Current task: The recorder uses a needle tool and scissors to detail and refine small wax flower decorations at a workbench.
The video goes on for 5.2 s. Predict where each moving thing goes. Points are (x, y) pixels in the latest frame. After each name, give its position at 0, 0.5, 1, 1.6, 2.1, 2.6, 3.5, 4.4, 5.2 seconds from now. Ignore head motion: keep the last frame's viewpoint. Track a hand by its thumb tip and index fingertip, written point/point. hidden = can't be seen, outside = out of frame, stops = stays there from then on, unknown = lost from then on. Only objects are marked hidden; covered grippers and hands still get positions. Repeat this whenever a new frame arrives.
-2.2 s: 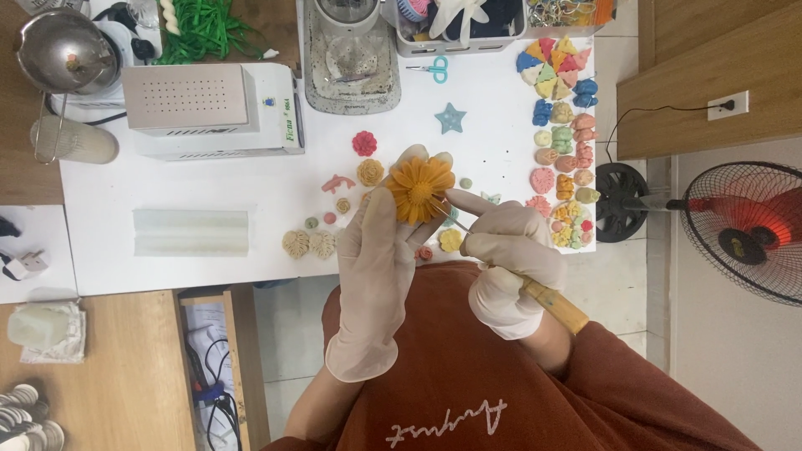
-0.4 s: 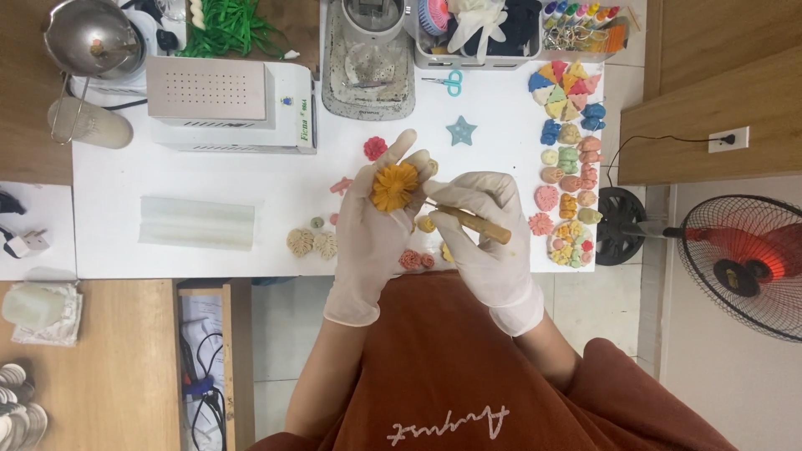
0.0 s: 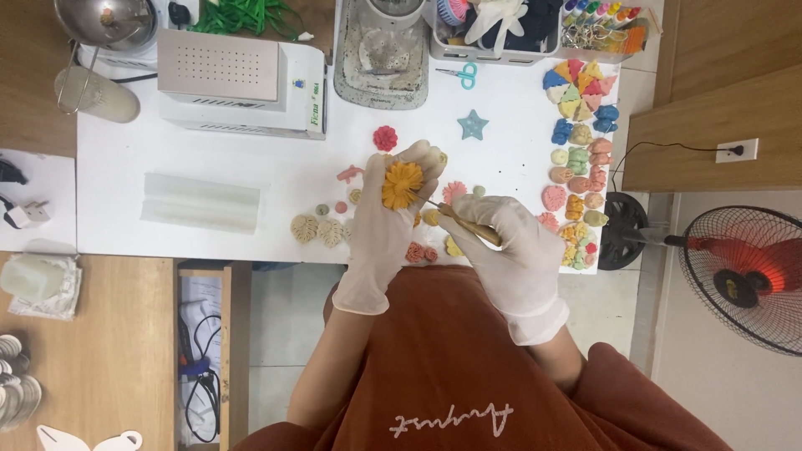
wooden-handled needle tool: (464, 223) (436, 224) (432, 222) (431, 221) (432, 221) (430, 220) (433, 220) (443, 221) (464, 215)
left hand: (376, 155)/(425, 149) (366, 165)/(397, 152) (364, 167)/(394, 152) (367, 167)/(396, 153) (367, 167)/(398, 154) (365, 167)/(396, 154) (369, 166)/(403, 153) (382, 164)/(412, 150) (378, 155)/(432, 140)
right hand: (446, 222)/(469, 215) (423, 222)/(441, 217) (417, 223)/(437, 221) (421, 218)/(437, 216) (417, 218)/(440, 223) (416, 218)/(440, 226) (420, 215)/(442, 225) (422, 220)/(450, 223) (445, 211)/(469, 222)

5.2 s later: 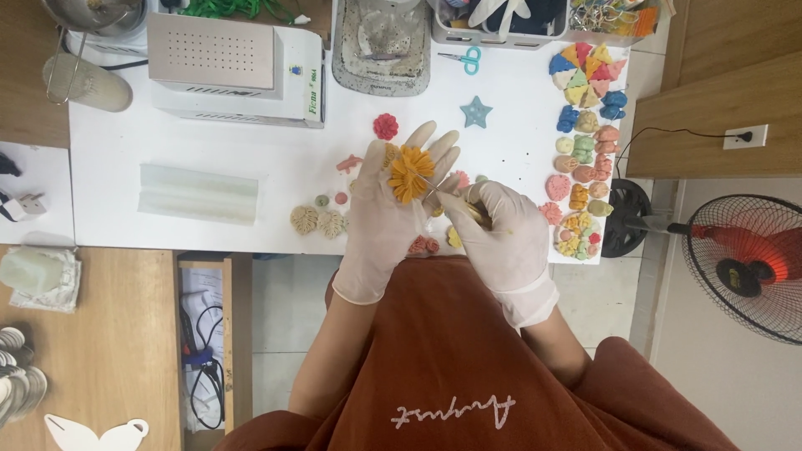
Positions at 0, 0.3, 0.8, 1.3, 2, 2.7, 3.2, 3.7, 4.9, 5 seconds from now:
orange wax daisy flower: (410, 173) (414, 174) (405, 184) (422, 213) (423, 262) (287, 244) (178, 241) (176, 236) (244, 210) (245, 208)
wooden-handled needle tool: (462, 205) (459, 210) (465, 196) (488, 205) (537, 198) (390, 173) (356, 154) (359, 161) (251, 201) (247, 201)
left hand: (375, 144)/(430, 128) (379, 145)/(440, 126) (400, 167)/(425, 138) (397, 194)/(439, 168) (399, 253)/(431, 223) (265, 235)/(288, 206) (151, 230)/(189, 207) (150, 223)/(190, 204) (233, 192)/(256, 179) (235, 191)/(258, 179)
right hand: (443, 202)/(468, 213) (433, 203)/(463, 220) (449, 199)/(467, 195) (473, 208)/(483, 202) (513, 213)/(536, 218) (373, 189)/(388, 187) (355, 162)/(360, 152) (358, 165)/(367, 164) (238, 211)/(245, 206) (233, 209)/(235, 203)

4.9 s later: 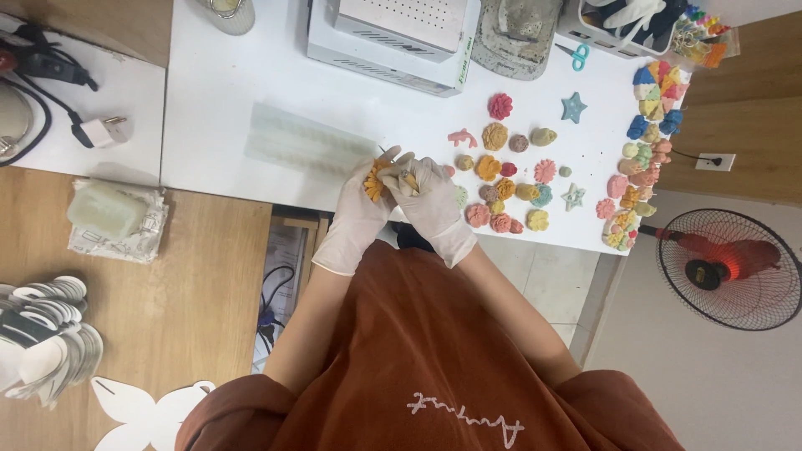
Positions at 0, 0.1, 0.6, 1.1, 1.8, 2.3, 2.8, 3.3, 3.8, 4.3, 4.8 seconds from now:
orange wax daisy flower: (377, 180) (377, 179) (381, 179) (355, 193) (283, 132) (272, 129) (278, 124) (274, 124) (274, 121) (274, 117) (291, 121)
wooden-handled needle tool: (403, 175) (405, 176) (421, 184) (374, 195) (295, 127) (292, 119) (293, 124) (298, 126) (309, 164) (338, 163) (431, 217)
left hand: (369, 159)/(397, 150) (370, 158)/(398, 149) (373, 155)/(395, 154) (357, 183)/(364, 182) (282, 122)/(289, 116) (250, 114)/(266, 110) (270, 113)/(264, 107) (229, 97)/(235, 87) (201, 119)/(263, 108) (290, 154)/(267, 131) (319, 128)/(263, 83)
right hand: (385, 184)/(393, 180) (387, 182)/(388, 175) (397, 189)/(416, 179) (350, 215)/(365, 170) (273, 149)/(289, 114) (275, 144)/(288, 110) (291, 119)/(289, 115) (284, 149)/(292, 106) (293, 170)/(305, 158) (322, 173)/(334, 174) (415, 220)/(425, 226)

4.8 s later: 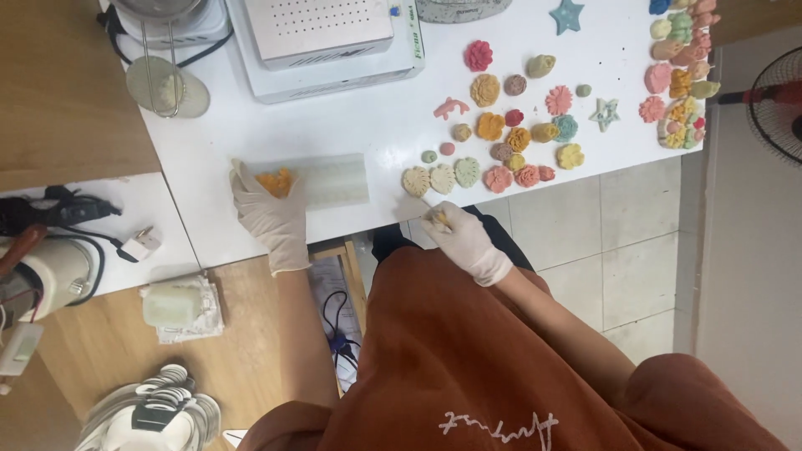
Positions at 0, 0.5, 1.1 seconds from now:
wooden-handled needle tool: (437, 214) (514, 217) (614, 189)
left hand: (300, 176)/(235, 162) (345, 197)/(276, 168) (360, 208)/(329, 174)
right hand: (422, 223)/(435, 224) (494, 222)/(504, 227) (591, 189)/(593, 193)

